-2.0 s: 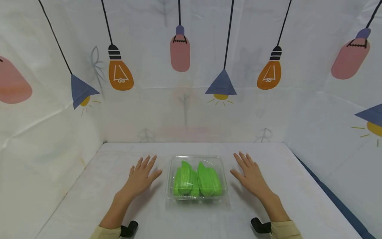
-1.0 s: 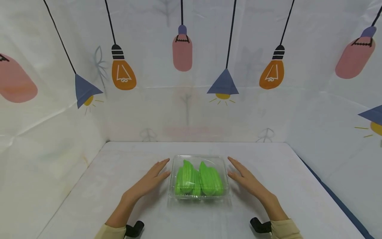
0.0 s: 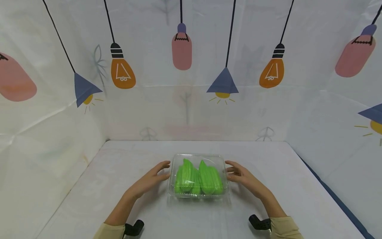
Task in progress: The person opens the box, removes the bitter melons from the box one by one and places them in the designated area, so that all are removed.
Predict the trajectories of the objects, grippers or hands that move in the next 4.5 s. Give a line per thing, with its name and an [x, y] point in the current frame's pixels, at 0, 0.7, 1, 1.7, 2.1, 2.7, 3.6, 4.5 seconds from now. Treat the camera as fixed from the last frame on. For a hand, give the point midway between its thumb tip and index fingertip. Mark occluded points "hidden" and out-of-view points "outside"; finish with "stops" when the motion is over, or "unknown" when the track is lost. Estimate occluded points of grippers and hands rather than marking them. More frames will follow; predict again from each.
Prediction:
left hand: [169, 170] [170, 171] [170, 171] [170, 171] [170, 173] [169, 177] stops
right hand: [228, 171] [227, 172] [228, 172] [228, 172] [228, 174] [229, 179] stops

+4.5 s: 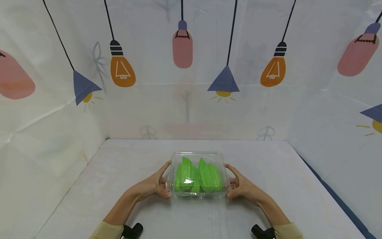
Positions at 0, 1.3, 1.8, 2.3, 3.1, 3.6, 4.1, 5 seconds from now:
right hand: [228, 181] [228, 183] [229, 185] [229, 187] [229, 190] [230, 193] [230, 195] [230, 196]

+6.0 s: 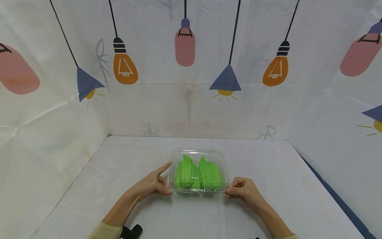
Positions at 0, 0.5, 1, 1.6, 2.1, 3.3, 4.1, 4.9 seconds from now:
left hand: [170, 178] [170, 179] [170, 179] [170, 180] [170, 181] [170, 186] [169, 190] [168, 189]

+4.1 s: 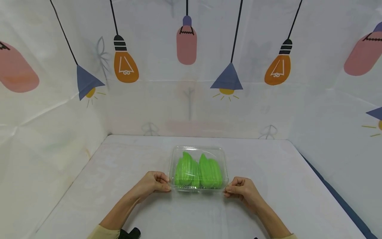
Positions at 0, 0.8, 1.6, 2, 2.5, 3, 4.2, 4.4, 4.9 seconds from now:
left hand: [169, 190] [169, 188] [167, 189] [167, 187] [167, 186] [167, 185] [168, 181] [168, 179] [168, 176]
right hand: [230, 192] [230, 191] [231, 188] [231, 180] [231, 177] [231, 175] [233, 162] [233, 160] [232, 155]

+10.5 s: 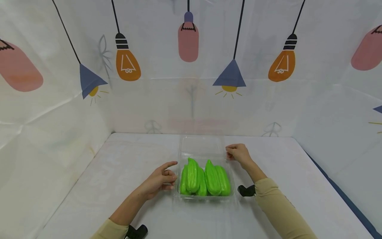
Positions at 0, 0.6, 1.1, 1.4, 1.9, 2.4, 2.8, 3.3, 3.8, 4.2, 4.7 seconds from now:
green bitter melon: [213, 177] [213, 177] [213, 177] [213, 177] [213, 177] [213, 177] [212, 177] [213, 177] [213, 176] [215, 173] [216, 165]
right hand: [228, 149] [228, 149] [232, 143] [228, 145] [213, 156] [208, 172] [206, 174] [208, 175] [209, 172] [211, 169] [214, 162]

